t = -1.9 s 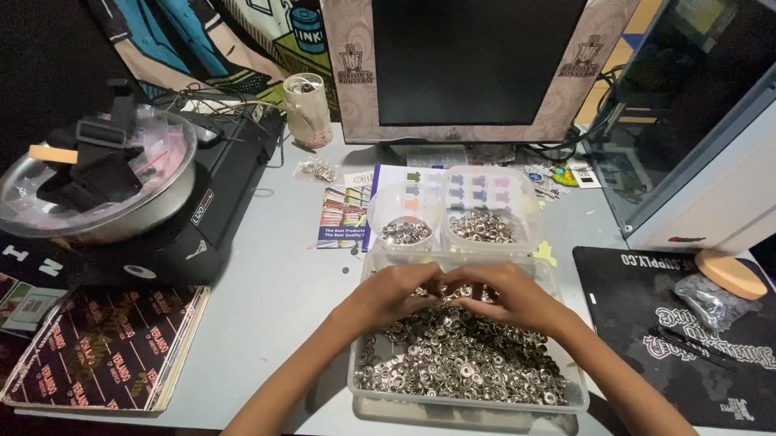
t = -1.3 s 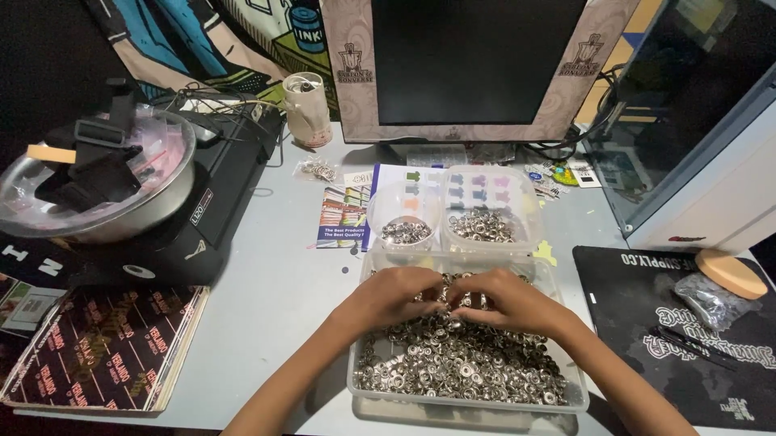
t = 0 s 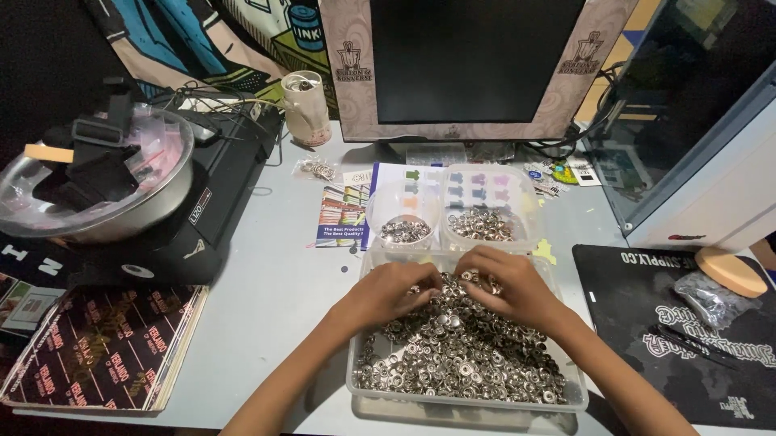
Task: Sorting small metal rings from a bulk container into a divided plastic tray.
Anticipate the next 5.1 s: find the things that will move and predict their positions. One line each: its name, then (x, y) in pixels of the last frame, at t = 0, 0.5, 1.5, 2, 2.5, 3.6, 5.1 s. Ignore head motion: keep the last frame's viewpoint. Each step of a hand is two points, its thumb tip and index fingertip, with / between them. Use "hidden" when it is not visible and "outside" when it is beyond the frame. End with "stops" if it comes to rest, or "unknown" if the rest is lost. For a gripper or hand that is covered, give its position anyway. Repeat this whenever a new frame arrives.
small silver metal ring: (436, 291) (440, 288) (471, 278) hidden hidden hidden hidden
small silver metal ring: hidden hidden hidden (441, 288) (443, 288) (446, 295) (460, 290)
left hand: (433, 298)/(440, 285) (436, 289)/(437, 281) (425, 303)/(433, 293) (433, 293)/(437, 288) (435, 296)/(437, 290) (439, 299)/(439, 292) (412, 303)/(436, 293)
right hand: (465, 283)/(456, 276) (452, 302)/(440, 293) (467, 284)/(457, 280) (452, 303)/(439, 296) (463, 291)/(449, 280) (456, 300)/(445, 290) (462, 297)/(451, 290)

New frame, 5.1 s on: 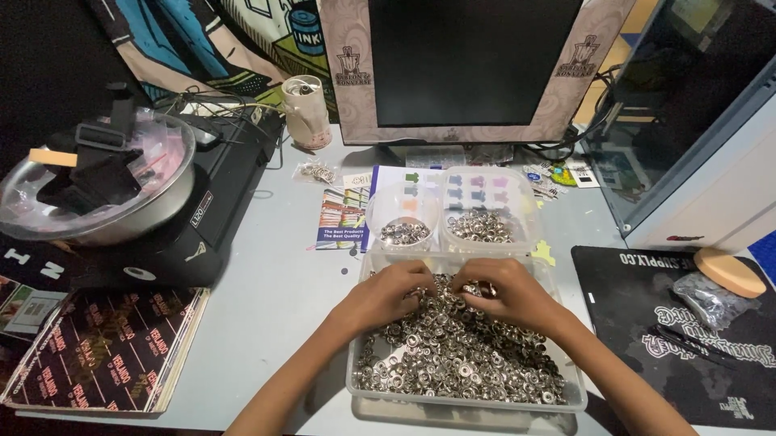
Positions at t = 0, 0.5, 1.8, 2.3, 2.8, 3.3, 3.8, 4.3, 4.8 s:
left hand: (412, 304)/(436, 294) (421, 305)/(435, 297) (421, 303)/(437, 293) (432, 312)/(442, 304) (434, 308)/(441, 299) (425, 329)/(432, 311) (409, 302)/(429, 292) (420, 322)/(434, 301) (417, 316)/(425, 309)
right hand: (461, 298)/(451, 291) (476, 256)/(467, 244) (469, 305)/(456, 295) (460, 309)/(445, 299) (459, 309)/(441, 306) (476, 262)/(469, 253) (463, 319)/(447, 306) (466, 288)/(456, 279) (495, 244)/(488, 223)

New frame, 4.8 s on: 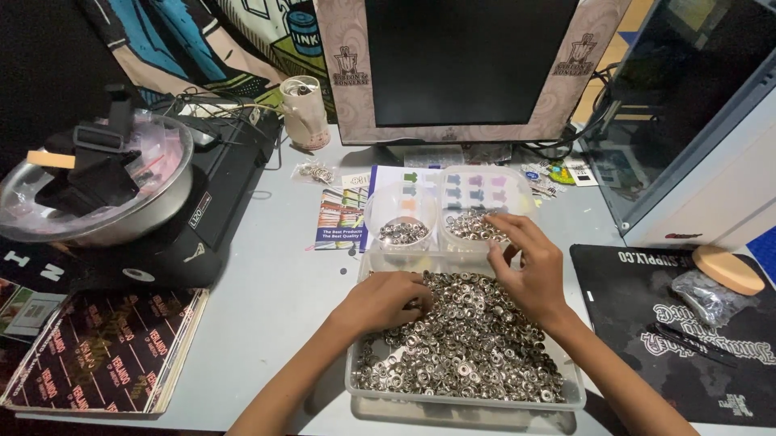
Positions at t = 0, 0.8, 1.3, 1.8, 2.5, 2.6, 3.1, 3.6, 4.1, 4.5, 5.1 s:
small silver metal ring: hidden hidden hidden (445, 296) (466, 276) (472, 268) hidden hidden hidden hidden hidden
left hand: (415, 315)/(424, 308) (413, 308)/(426, 298) (424, 307)/(436, 293) (425, 316)/(432, 303) (424, 316)/(434, 306) (422, 316)/(433, 304) (415, 312)/(422, 306) (430, 338)/(436, 293) (426, 371)/(430, 334) (444, 311)/(441, 299) (439, 305)/(440, 292)
right hand: (493, 243)/(485, 222) (463, 305)/(458, 299) (463, 299)/(443, 289) (457, 300)/(443, 292) (463, 282)/(452, 275) (467, 278)/(459, 270) (489, 247)/(484, 217) (458, 318)/(452, 295) (457, 350)/(461, 341) (455, 297)/(444, 295) (459, 289)/(444, 271)

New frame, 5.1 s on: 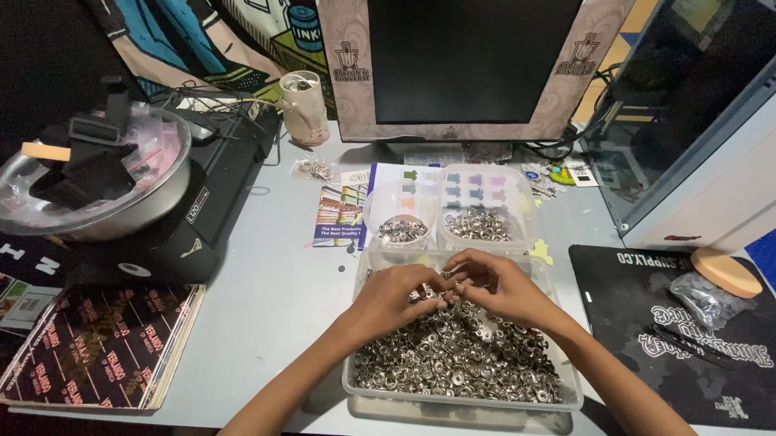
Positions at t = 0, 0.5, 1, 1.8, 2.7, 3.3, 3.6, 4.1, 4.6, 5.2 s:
small silver metal ring: (451, 288) (442, 294) (433, 283) (443, 293) (441, 281) hidden hidden hidden hidden hidden
left hand: (438, 305)/(439, 292) (440, 298)/(441, 287) (430, 288)/(434, 271) (437, 302)/(440, 284) (435, 283)/(438, 272) (409, 249)/(421, 245) (438, 291)/(446, 272) (434, 290)/(435, 281) (424, 325)/(431, 314) (415, 311)/(417, 307)
right hand: (459, 290)/(444, 271) (451, 300)/(445, 281) (444, 293)/(438, 280) (449, 297)/(443, 282) (450, 291)/(443, 268) (453, 305)/(441, 292) (455, 287)/(449, 278) (456, 288)/(447, 283) (479, 255)/(487, 198) (457, 375)/(437, 357)

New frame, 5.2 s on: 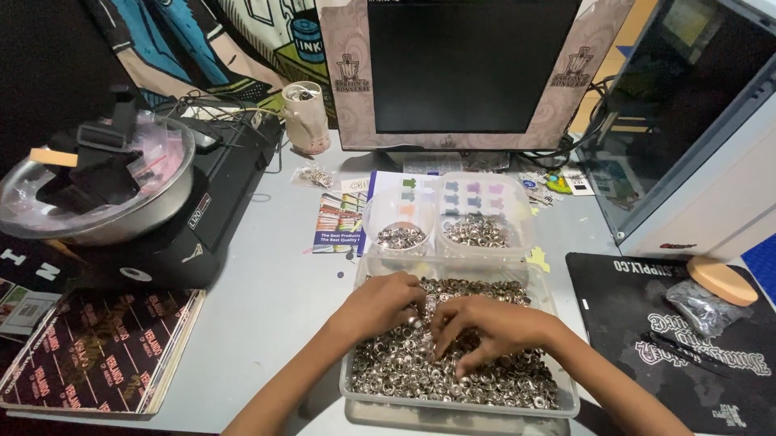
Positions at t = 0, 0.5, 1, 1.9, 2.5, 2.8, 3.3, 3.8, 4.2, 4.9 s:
left hand: (413, 316)/(415, 312) (410, 314)/(415, 310) (402, 308)/(413, 304) (401, 304)/(417, 299) (407, 308)/(419, 301) (408, 308)/(419, 302) (416, 314)/(424, 301) (429, 304)/(435, 291) (423, 303)/(428, 294) (420, 318)/(422, 311)
right hand: (453, 379)/(434, 362) (464, 293)/(454, 283) (464, 281)/(447, 265) (458, 310)/(444, 305) (457, 327)/(445, 315) (459, 324)/(452, 319) (453, 311)/(438, 299) (450, 311)/(429, 303) (453, 320)/(442, 312) (453, 313)/(437, 303)

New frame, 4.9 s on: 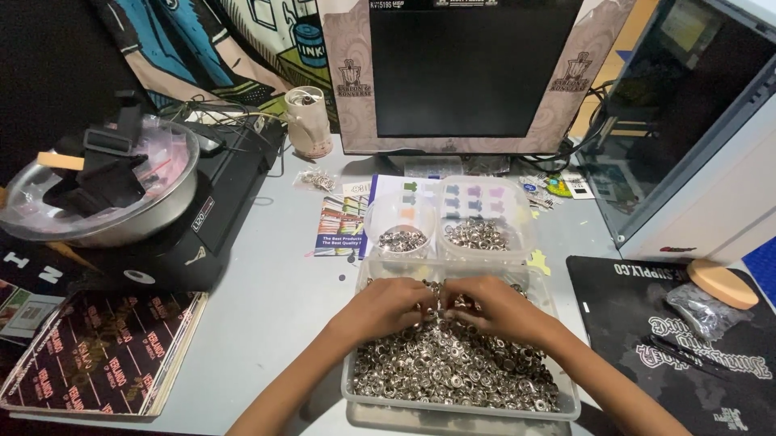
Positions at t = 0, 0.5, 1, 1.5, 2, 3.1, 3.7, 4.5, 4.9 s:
small silver metal ring: (439, 311) (443, 307) (409, 251) hidden hidden hidden hidden hidden hidden
small silver metal ring: hidden hidden hidden hidden (440, 304) (403, 243) hidden hidden hidden
left hand: (421, 320)/(423, 313) (436, 312)/(436, 306) (407, 255)/(412, 249) (396, 246)/(408, 237) (438, 308)/(446, 287) (401, 250)/(407, 237) (429, 279)/(440, 273) (444, 305)/(443, 289) (441, 285)/(442, 278)
right hand: (454, 316)/(438, 306) (450, 312)/(450, 304) (449, 331)/(440, 314) (458, 333)/(444, 321) (444, 311)/(436, 304) (455, 336)/(448, 326) (456, 332)/(448, 330) (445, 299)/(443, 295) (448, 295)/(439, 285)

